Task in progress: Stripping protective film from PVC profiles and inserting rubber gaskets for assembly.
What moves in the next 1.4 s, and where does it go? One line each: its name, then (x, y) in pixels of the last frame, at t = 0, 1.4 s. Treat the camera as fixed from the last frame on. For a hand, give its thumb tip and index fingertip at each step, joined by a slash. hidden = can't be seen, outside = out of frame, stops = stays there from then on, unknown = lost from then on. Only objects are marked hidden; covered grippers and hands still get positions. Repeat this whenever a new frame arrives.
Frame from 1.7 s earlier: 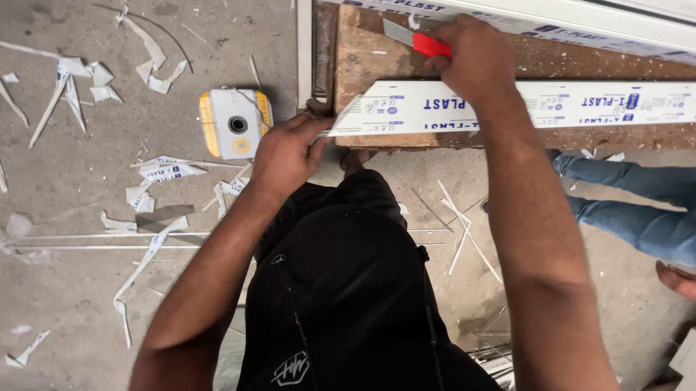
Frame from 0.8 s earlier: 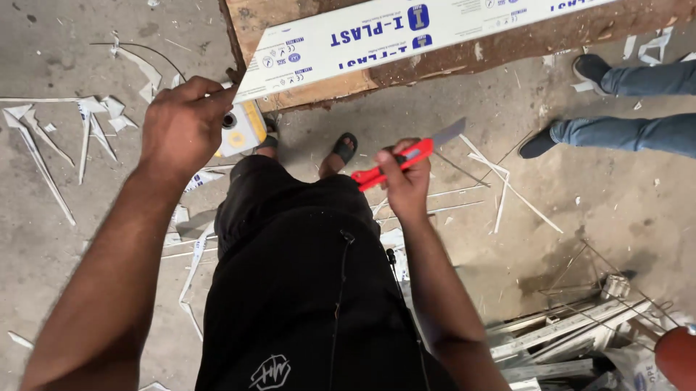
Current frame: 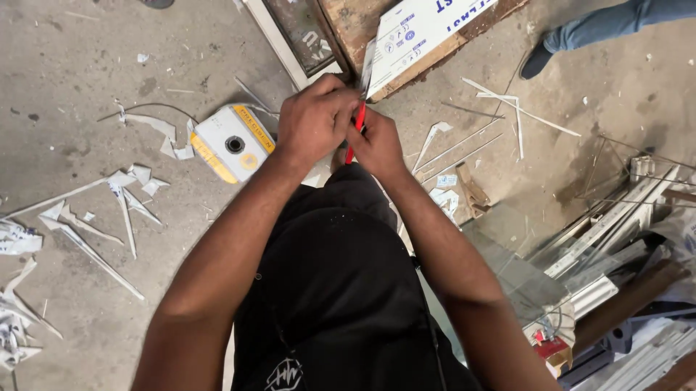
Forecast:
red utility knife: (358, 122) (414, 181)
long white PVC profile: (430, 33) outside
left hand: (352, 103)/(357, 98) (354, 46)/(345, 37)
right hand: (347, 122)/(347, 118) (405, 173)/(404, 181)

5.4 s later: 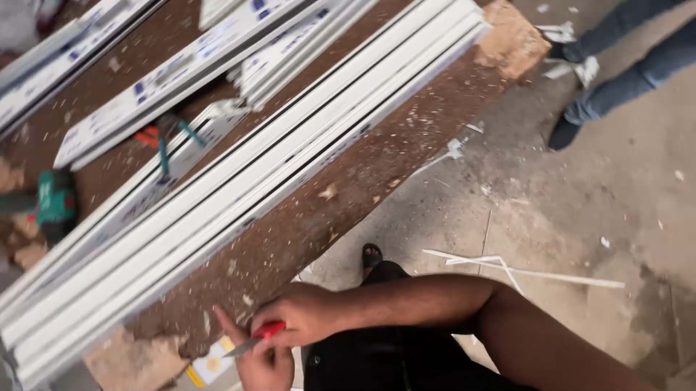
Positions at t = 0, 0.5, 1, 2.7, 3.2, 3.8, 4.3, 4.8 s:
red utility knife: (263, 332) (333, 299) (389, 272) hidden hidden (460, 25) outside outside
mitred white PVC profile marked EW: hidden hidden hidden hidden (337, 33) (337, 33) (337, 33) (362, 5)
grey rubber gasket strip: hidden (337, 370) (288, 385) (580, 238) (406, 166) (291, 65) (395, 141) outside
left hand: (276, 336)/(220, 312) outside (337, 374)/(334, 359) (351, 332)/(347, 320) (163, 344)/(180, 336) (290, 174)/(288, 172) (420, 166)/(423, 169) outside

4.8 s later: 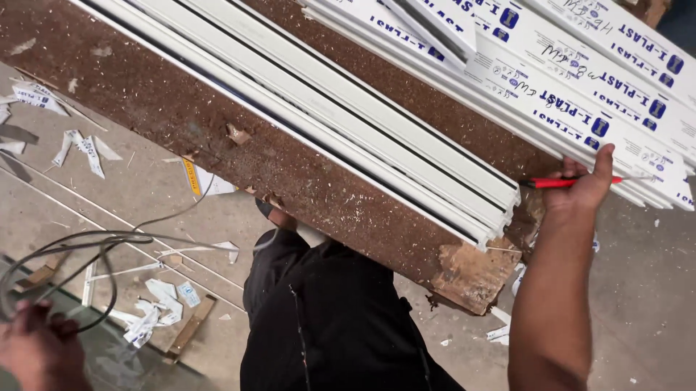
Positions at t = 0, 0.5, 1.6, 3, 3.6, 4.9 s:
red utility knife: (576, 181) (589, 172) (404, 366) (366, 281) (451, 305) (486, 270)
mitred white PVC profile marked EW: (511, 92) (538, 97) (405, 204) (306, 195) stops
grey rubber gasket strip: (71, 266) (230, 198) (292, 174) (215, 185) (229, 206) (272, 282)
left hand: (42, 297)/(33, 302) (236, 215)/(235, 216) (353, 199)/(372, 206) (215, 154)/(219, 149) (228, 190)/(239, 184) (212, 193)/(222, 187)
right hand: (616, 142)/(590, 141) (644, 136)/(619, 136) outside/(447, 375) (376, 260)/(372, 257) (462, 295)/(470, 287) outside

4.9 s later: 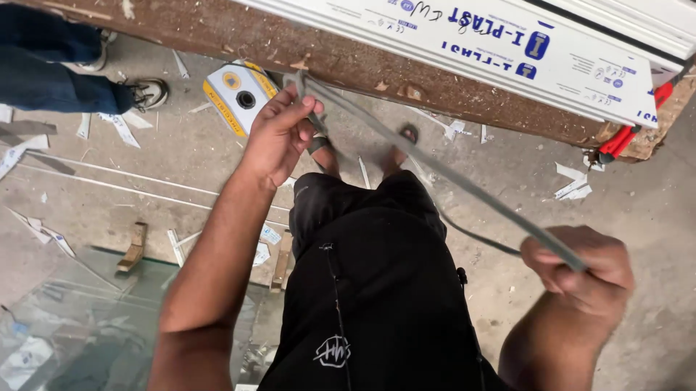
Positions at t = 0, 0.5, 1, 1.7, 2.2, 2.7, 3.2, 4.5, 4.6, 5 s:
mitred white PVC profile marked EW: (457, 38) (457, 38) (457, 38) (457, 38) (457, 38) (457, 38) outside outside outside outside
grey rubber gasket strip: (430, 163) (415, 186) (493, 216) (492, 184) (467, 205) (692, 177) (685, 137) (640, 116) (676, 111) outside
left hand: (306, 99)/(309, 93) (133, 130)/(141, 127) (235, 195)/(216, 169) (389, 100)/(405, 101) (465, 144)/(478, 142) (565, 165)/(562, 142) (598, 84)/(646, 20) (580, 92)/(615, 67) (585, 114)/(620, 88) (580, 119)/(618, 68)

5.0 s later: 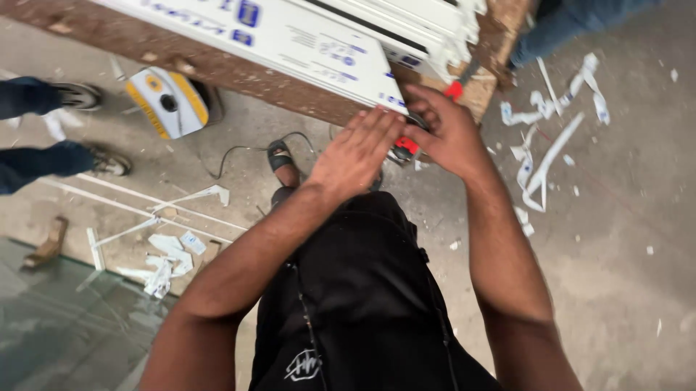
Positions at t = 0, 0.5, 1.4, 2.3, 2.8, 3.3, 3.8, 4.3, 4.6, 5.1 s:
grey rubber gasket strip: (411, 122) (424, 128) (364, 157) (311, 198) (384, 194) stops
left hand: (378, 158)/(395, 117) (363, 155)/(356, 98) (295, 146)/(265, 100) (221, 85)/(152, 28) (221, 83)/(149, 27) (218, 81)/(146, 28) (212, 76)/(135, 22) (219, 75)/(149, 23) (215, 71)/(140, 14) (209, 70)/(134, 13)
right hand: (407, 132)/(410, 88) (489, 137)/(489, 119) (439, 143)/(450, 118) (359, 132)/(384, 78) (354, 126)/(375, 71) (355, 121)/(377, 64) (355, 109)/(373, 50) (357, 110)/(376, 54) stops

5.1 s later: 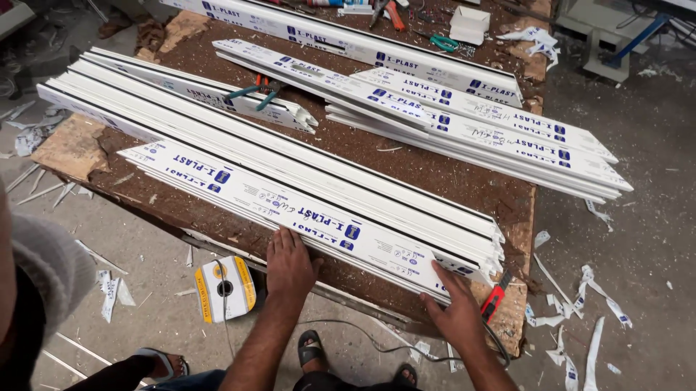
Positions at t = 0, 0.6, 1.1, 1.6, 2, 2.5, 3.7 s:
right hand: (423, 297)/(435, 260) (418, 295)/(431, 259) (418, 296)/(430, 262) (417, 297)/(429, 262) (418, 297)/(431, 262) (538, 299)/(504, 267) (409, 278)/(416, 255)

